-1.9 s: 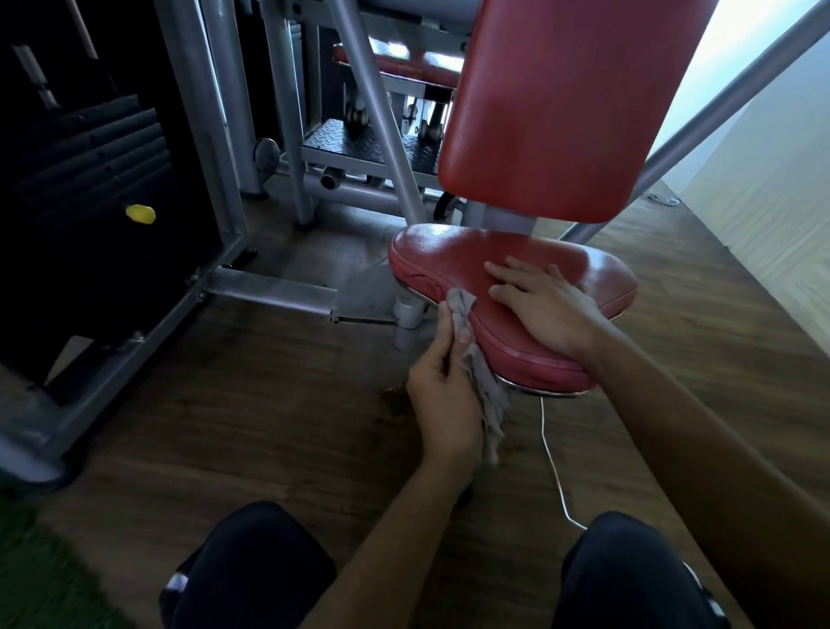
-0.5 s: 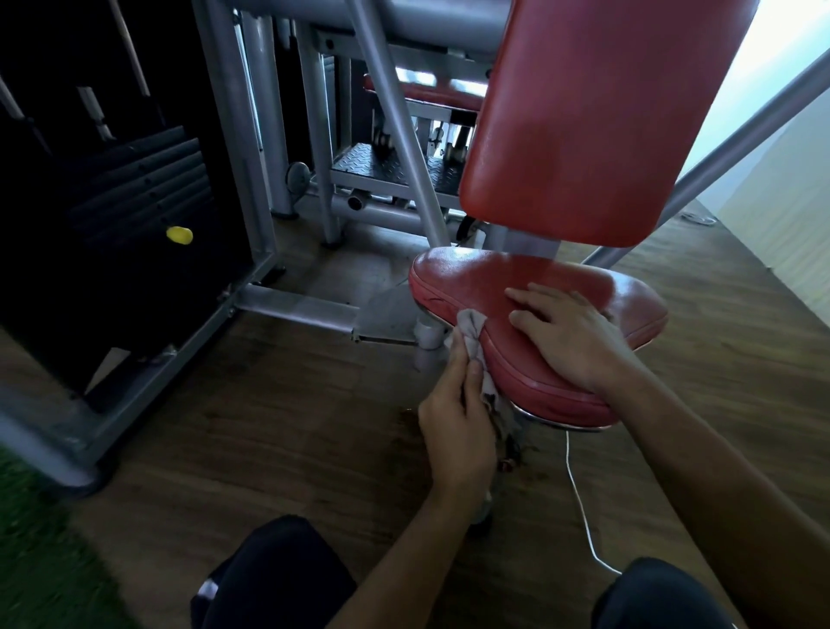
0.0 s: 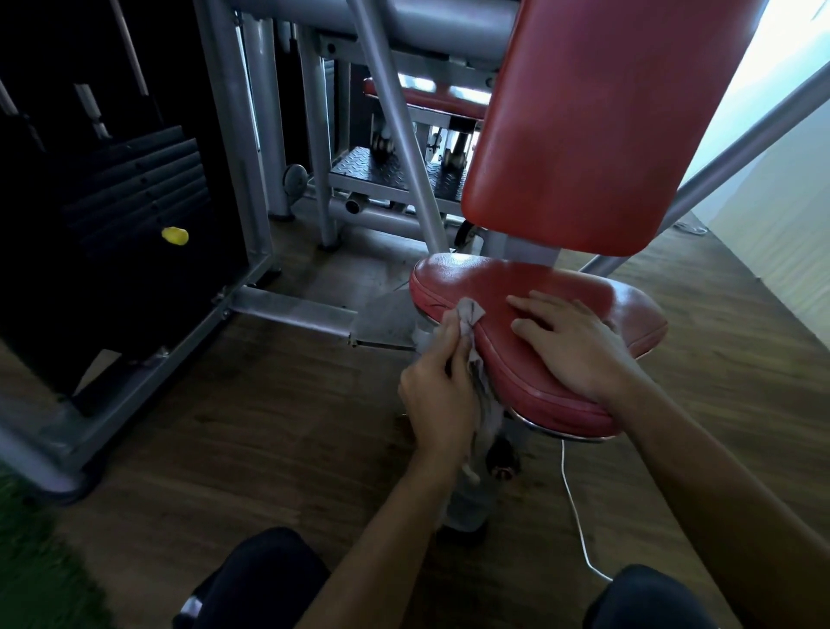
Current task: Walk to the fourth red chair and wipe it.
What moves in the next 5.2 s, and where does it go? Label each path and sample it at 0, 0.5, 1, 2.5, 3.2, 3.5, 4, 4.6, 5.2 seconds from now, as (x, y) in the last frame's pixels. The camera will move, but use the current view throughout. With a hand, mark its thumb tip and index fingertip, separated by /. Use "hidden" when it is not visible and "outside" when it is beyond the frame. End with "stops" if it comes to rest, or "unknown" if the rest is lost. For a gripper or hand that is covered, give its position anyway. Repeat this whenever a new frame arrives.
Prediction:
light grey rag: (480, 379) (486, 403) (498, 425) (441, 330) (420, 303) (429, 343) (422, 331) (427, 326) (433, 315)
left hand: (464, 339)/(453, 314) (480, 358)/(469, 336) (492, 366)/(479, 338) (422, 275)/(401, 264) (421, 288)/(390, 271) (420, 266)/(427, 273) (430, 264)/(436, 275) (437, 291)/(394, 260) (452, 290)/(413, 264)
right hand: (515, 312)/(508, 288) (514, 314)/(508, 290) (511, 316)/(503, 293) (464, 276)/(450, 254) (463, 276)/(460, 253) stops

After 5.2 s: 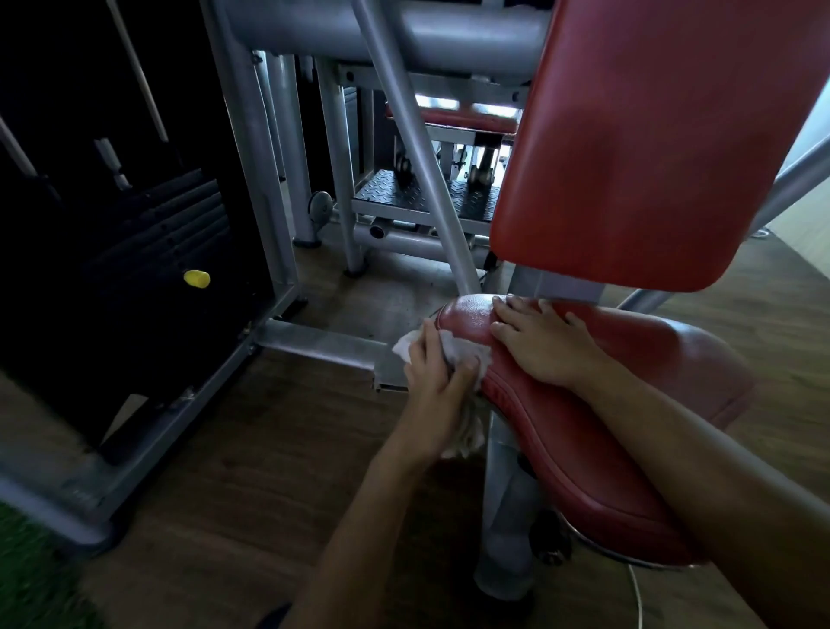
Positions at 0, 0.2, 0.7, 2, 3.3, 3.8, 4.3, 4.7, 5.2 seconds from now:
light grey rag: (462, 376) (447, 403) (442, 398) (469, 399) (541, 365) (626, 352) (616, 352) (720, 302) outside
left hand: (483, 351)/(438, 314) (468, 316)/(435, 295) (463, 316)/(452, 313) (473, 327)/(454, 313) (511, 312)/(522, 315) (514, 321)/(499, 309) (528, 319)/(499, 299) (568, 297)/(548, 304) outside
right hand: (495, 320)/(492, 293) (495, 319)/(493, 294) (499, 317)/(498, 295) (601, 371)/(583, 343) (602, 344)/(588, 316) (656, 325)/(647, 313) (602, 363)/(621, 303) (716, 282)/(724, 285) outside

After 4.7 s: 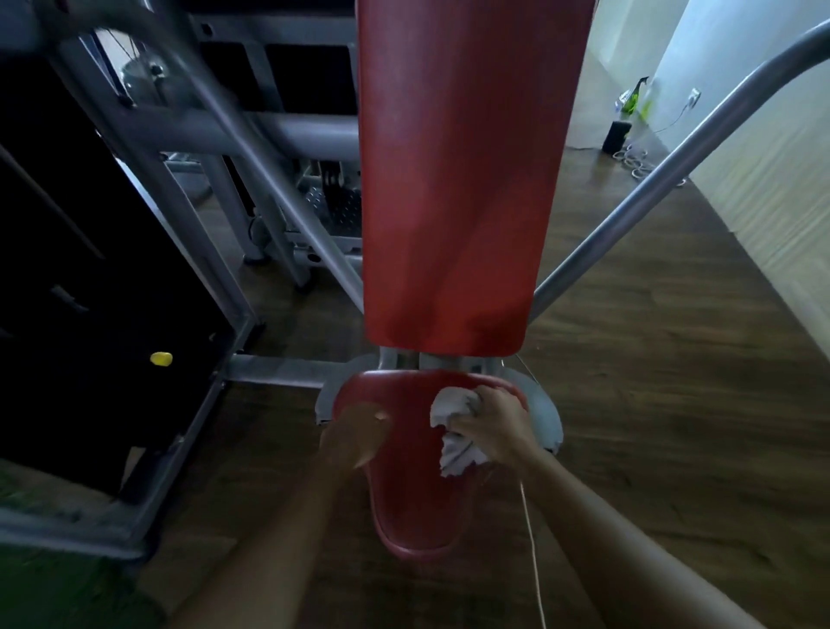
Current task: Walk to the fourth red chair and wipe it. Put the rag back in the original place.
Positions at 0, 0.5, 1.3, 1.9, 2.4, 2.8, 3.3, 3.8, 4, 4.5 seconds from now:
light grey rag: (456, 425) (549, 350) outside outside outside outside outside outside outside outside
left hand: (386, 418)/(384, 412) (406, 326)/(394, 352) outside outside outside outside outside outside outside outside
right hand: (453, 415)/(465, 409) (541, 348)/(581, 362) outside outside outside outside outside outside outside outside

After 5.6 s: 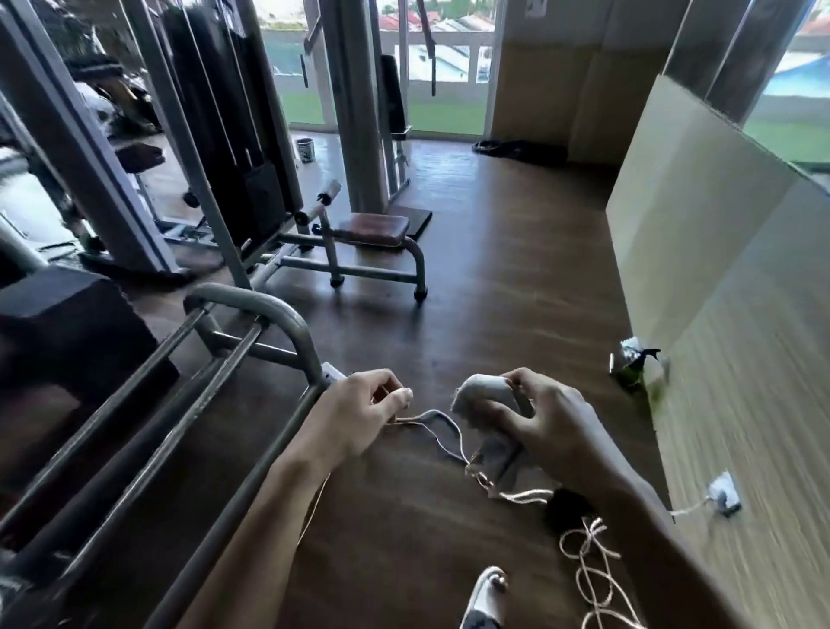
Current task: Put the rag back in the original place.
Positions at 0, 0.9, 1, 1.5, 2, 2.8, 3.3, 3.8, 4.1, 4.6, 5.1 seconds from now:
light grey rag: (492, 423) (437, 184) (431, 177) (383, 150) (314, 150) (170, 147) (73, 160) outside outside outside outside
left hand: (413, 385)/(403, 404) (396, 188)/(395, 194) (387, 180)/(386, 186) (353, 153)/(357, 158) (282, 155)/(286, 158) (140, 155)/(146, 158) (54, 162)/(66, 168) outside outside outside outside
right hand: (481, 395)/(497, 390) (431, 172)/(436, 181) (423, 165)/(429, 171) (375, 144)/(377, 145) (302, 144)/(306, 146) (156, 138)/(163, 146) (60, 153)/(61, 158) outside outside outside outside

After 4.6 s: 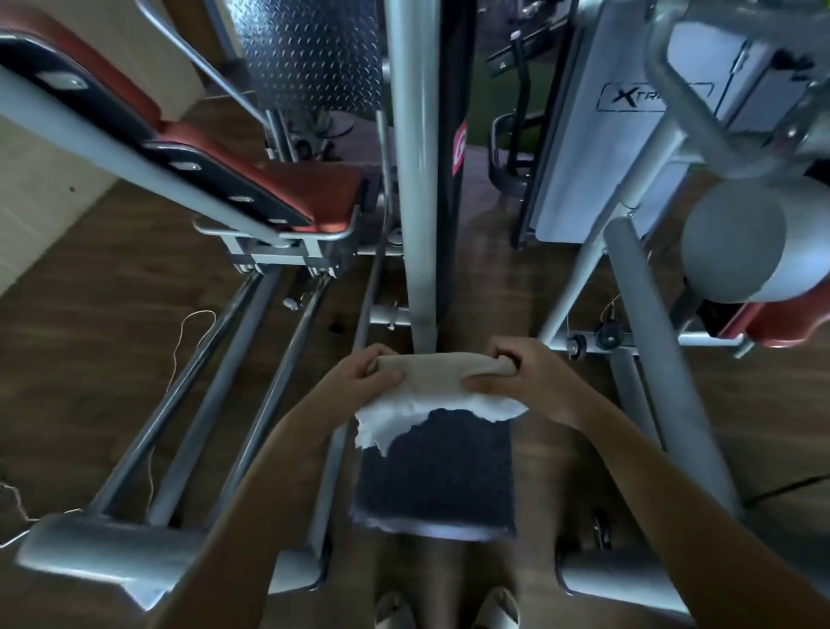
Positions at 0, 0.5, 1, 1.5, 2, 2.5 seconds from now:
light grey rag: (434, 393) (400, 410) (401, 453) (411, 416) (429, 481) (439, 478)
left hand: (403, 375)/(403, 377) (370, 389)/(370, 379) (364, 439)/(375, 413) (372, 387)/(369, 393) (394, 472)/(395, 430) (405, 491)/(399, 458)
right hand: (458, 384)/(491, 382) (428, 369)/(448, 356) (440, 424)/(445, 418) (453, 422)/(453, 391) (469, 466)/(475, 433) (482, 484)/(472, 457)

